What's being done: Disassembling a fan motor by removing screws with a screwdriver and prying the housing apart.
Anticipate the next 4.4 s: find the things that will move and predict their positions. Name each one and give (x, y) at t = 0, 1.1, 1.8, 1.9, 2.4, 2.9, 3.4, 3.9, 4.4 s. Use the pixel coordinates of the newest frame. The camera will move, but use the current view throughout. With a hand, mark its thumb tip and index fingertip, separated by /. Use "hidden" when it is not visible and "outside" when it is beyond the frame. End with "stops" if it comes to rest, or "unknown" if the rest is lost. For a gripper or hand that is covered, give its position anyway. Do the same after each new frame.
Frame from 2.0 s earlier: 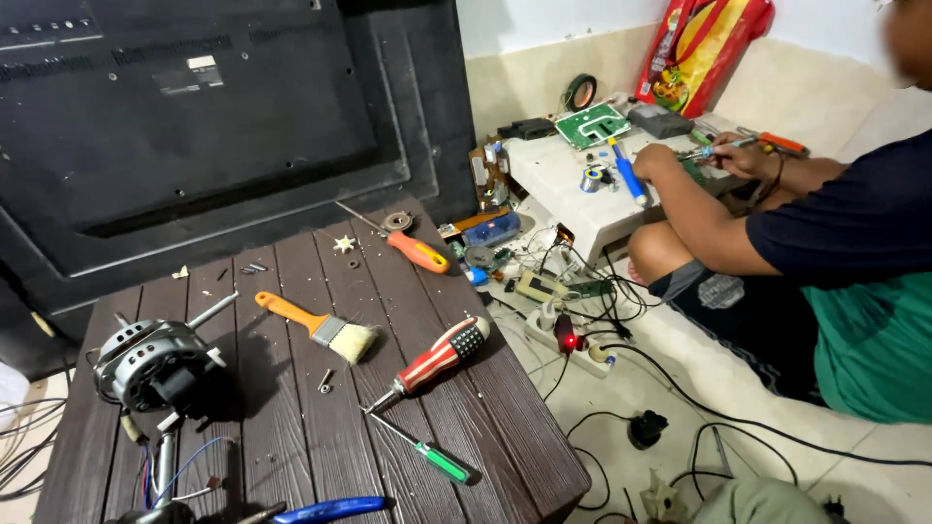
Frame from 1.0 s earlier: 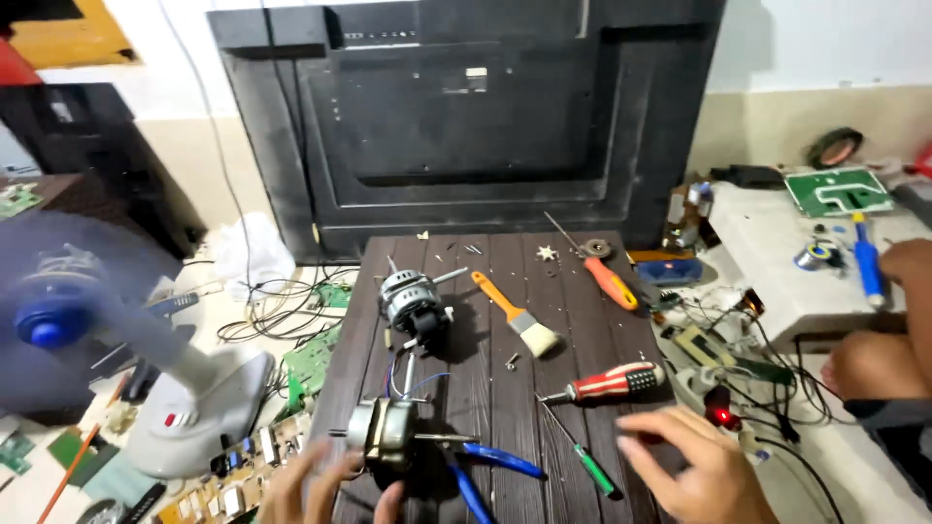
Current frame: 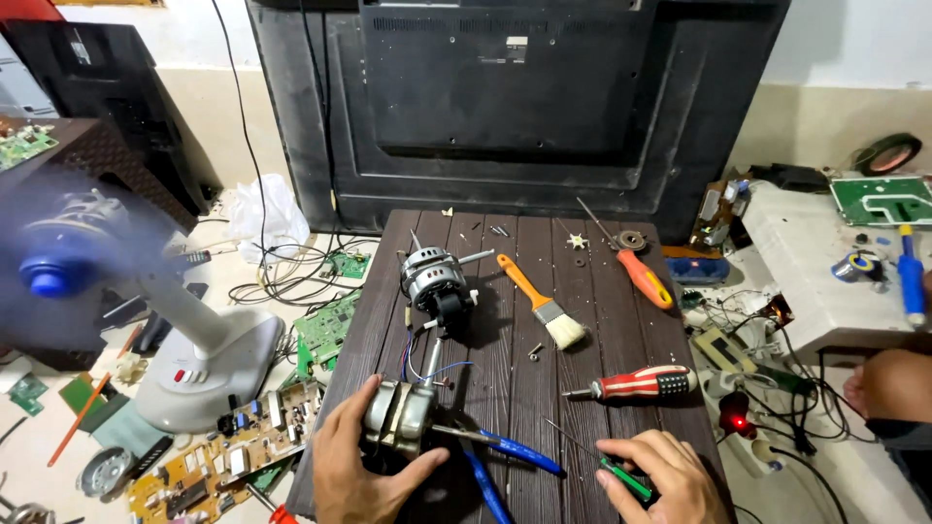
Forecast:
American-flag-handled screwdriver: (638, 384) (638, 384) (595, 424) (553, 440) (493, 450) stops
left hand: (445, 458)/(376, 380) (433, 453)/(393, 382) (418, 452)/(393, 375) (419, 459)/(397, 378) (425, 449)/(404, 380) (419, 446)/(410, 377) (416, 446)/(400, 390) stops
right hand: (607, 482)/(603, 450) (613, 474)/(610, 453) (593, 445)/(573, 406) (558, 457)/(543, 425) (495, 468)/(486, 436) (496, 475)/(486, 440) (499, 468)/(480, 444) (508, 452)/(476, 449) (497, 454)/(474, 448)

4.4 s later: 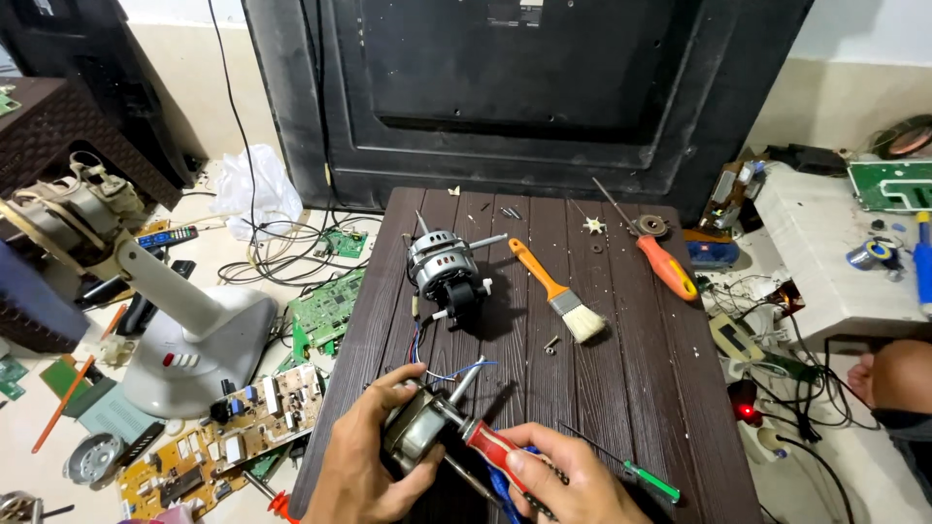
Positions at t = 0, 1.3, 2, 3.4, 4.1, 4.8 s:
American-flag-handled screwdriver: (504, 456) (508, 448) (508, 443) (511, 479) (500, 482) (518, 450)
left hand: (433, 458)/(411, 401) (435, 457)/(414, 403) (436, 457)/(413, 407) (456, 487)/(409, 394) (462, 498)/(412, 402) (397, 474)/(392, 465)
right hand: (518, 462)/(491, 453) (508, 466)/(492, 431) (509, 463)/(491, 431) (517, 508)/(498, 462) (510, 502)/(482, 469) (548, 444)/(551, 416)

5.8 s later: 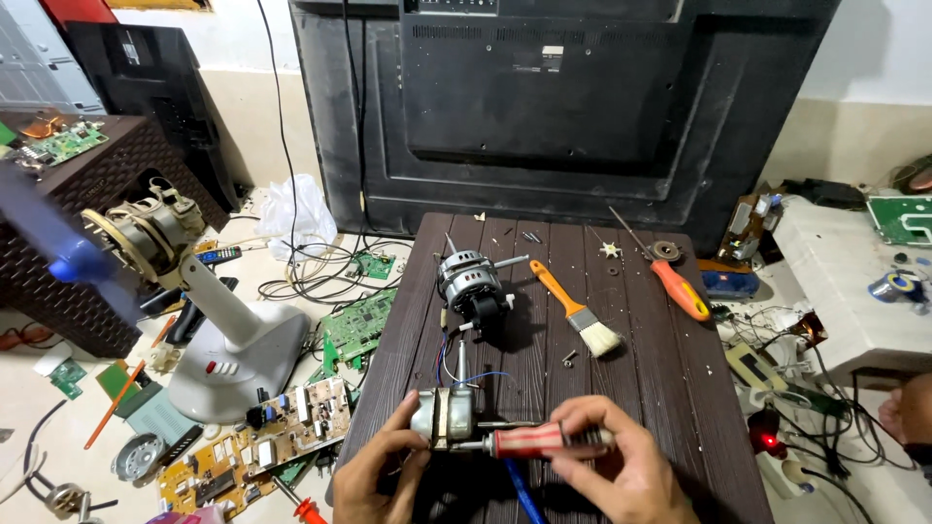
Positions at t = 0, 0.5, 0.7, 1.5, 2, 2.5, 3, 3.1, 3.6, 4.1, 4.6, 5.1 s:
small green-handled screwdriver: (665, 483) (665, 483) (665, 483) (665, 483) (665, 483) (648, 480) (537, 469) (532, 469) (528, 470) (539, 470) (536, 465) (530, 461)
American-flag-handled screwdriver: (542, 441) (539, 444) (542, 447) (577, 462) (634, 406) (642, 409) stops
right hand: (567, 462)/(567, 430) (576, 437)/(565, 418) (579, 445)/(564, 418) (620, 475)/(616, 450) (665, 449)/(671, 438) (649, 488)/(656, 474) (537, 484)/(539, 470) (531, 481)/(533, 469) (527, 484)/(530, 468) (530, 470)/(531, 470) (527, 467)/(534, 456) (522, 482)/(528, 449)

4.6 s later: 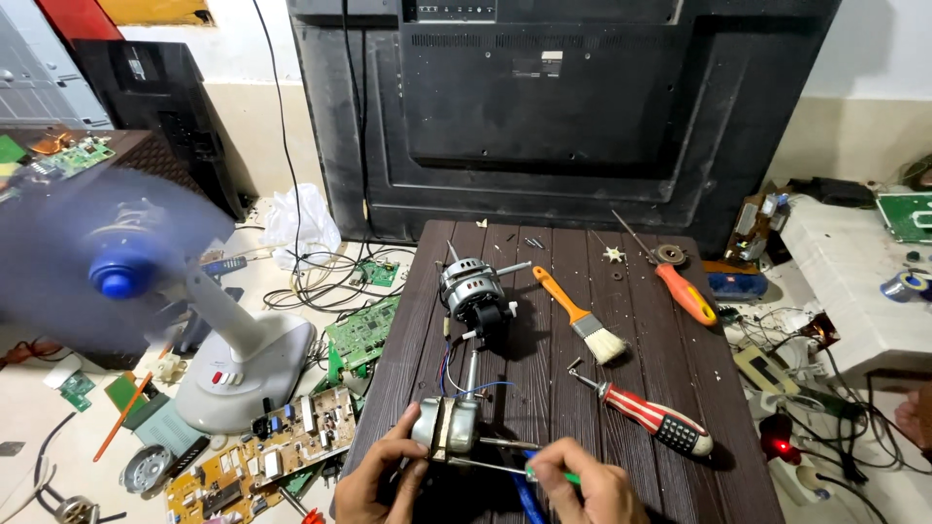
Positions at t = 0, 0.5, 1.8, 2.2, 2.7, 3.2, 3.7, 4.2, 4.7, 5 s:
small green-handled screwdriver: (539, 473) (532, 470) (535, 488) (495, 488) (510, 516) outside outside outside hidden hidden
motor housing screw: hidden hidden hidden (452, 455) (454, 454) (529, 488) (545, 497) (548, 503) stops
left hand: (425, 471)/(422, 462) (424, 470)/(421, 463) (392, 470)/(381, 463) (401, 463)/(391, 459) (407, 464)/(400, 459) (510, 495)/(507, 482) (526, 504)/(521, 491) (530, 505)/(524, 491) (543, 518)/(537, 506) (531, 511)/(530, 500)
right hand: (532, 475)/(538, 464) (527, 490)/(532, 457) (547, 498)/(542, 474) (472, 472)/(468, 451) (488, 466)/(486, 462) (555, 507)/(564, 499) (579, 520)/(589, 511) (580, 520)/(591, 519) (592, 504)/outside (580, 521)/(589, 510)

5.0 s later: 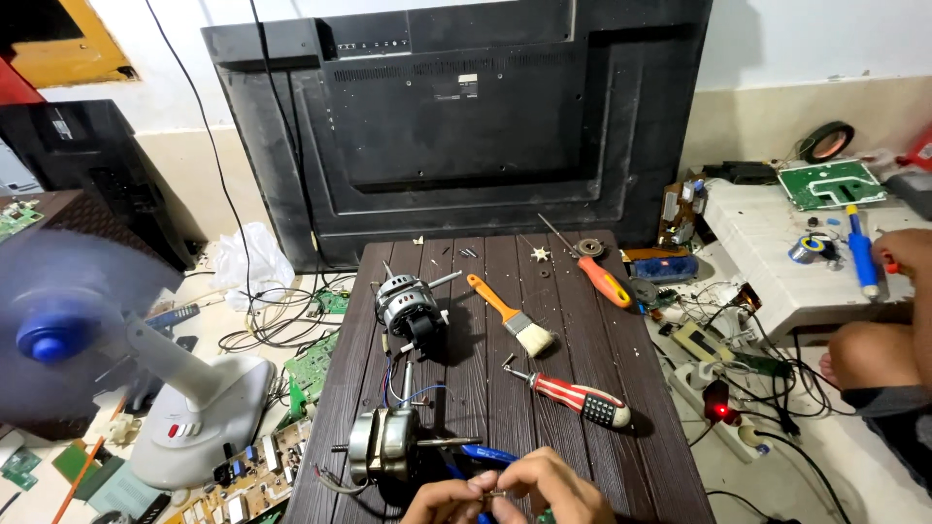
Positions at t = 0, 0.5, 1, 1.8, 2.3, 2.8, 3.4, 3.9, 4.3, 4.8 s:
small green-handled screwdriver: hidden hidden hidden (481, 469) (477, 463) (440, 441) (424, 429) (411, 423) (418, 424) (426, 424)
motor housing screw: (492, 493) (507, 450) (520, 411) (520, 411) (520, 411) (520, 411) (520, 411) hidden hidden hidden
left hand: (471, 504)/(468, 494) (488, 499)/(482, 498) (420, 443)/(369, 405) (411, 472)/(393, 413) (410, 470)/(393, 411) (406, 471)/(384, 410) (407, 466)/(377, 411) stops
right hand: (500, 502)/(507, 490) (519, 494)/(522, 509) (540, 454)/(535, 439) (467, 464)/(458, 456) (464, 463)/(458, 453) (445, 444)/(439, 458) (453, 448)/(440, 424) (423, 431)/(437, 441) (422, 428)/(434, 446) (427, 431)/(430, 414)

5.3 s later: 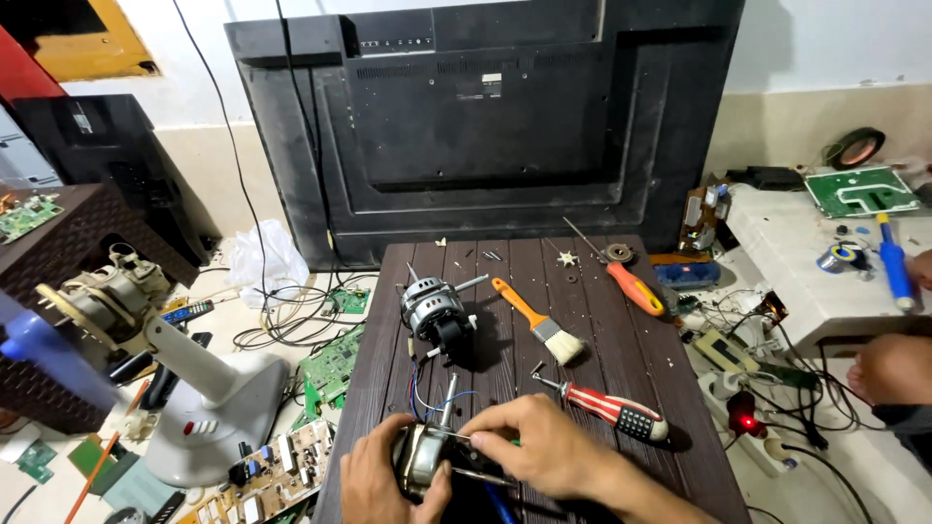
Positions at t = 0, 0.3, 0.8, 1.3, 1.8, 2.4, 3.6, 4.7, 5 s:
small green-handled screwdriver: (481, 440) (471, 436) (516, 435) (520, 426) (522, 434) (516, 434) (513, 437) (473, 410) (471, 411)
left hand: (444, 472)/(407, 421) (443, 472)/(407, 420) (444, 468)/(408, 419) (447, 466)/(409, 419) (447, 465)/(410, 420) (449, 465)/(411, 419) (451, 463)/(406, 419) (424, 452)/(414, 428) (414, 440)/(416, 427)
right hand: (482, 441)/(466, 441) (479, 444)/(464, 423) (496, 421)/(512, 446) (503, 440)/(506, 430) (505, 433)/(511, 429) (500, 429)/(505, 429) (505, 451)/(500, 449) (441, 427)/(445, 427) (439, 428)/(443, 434)

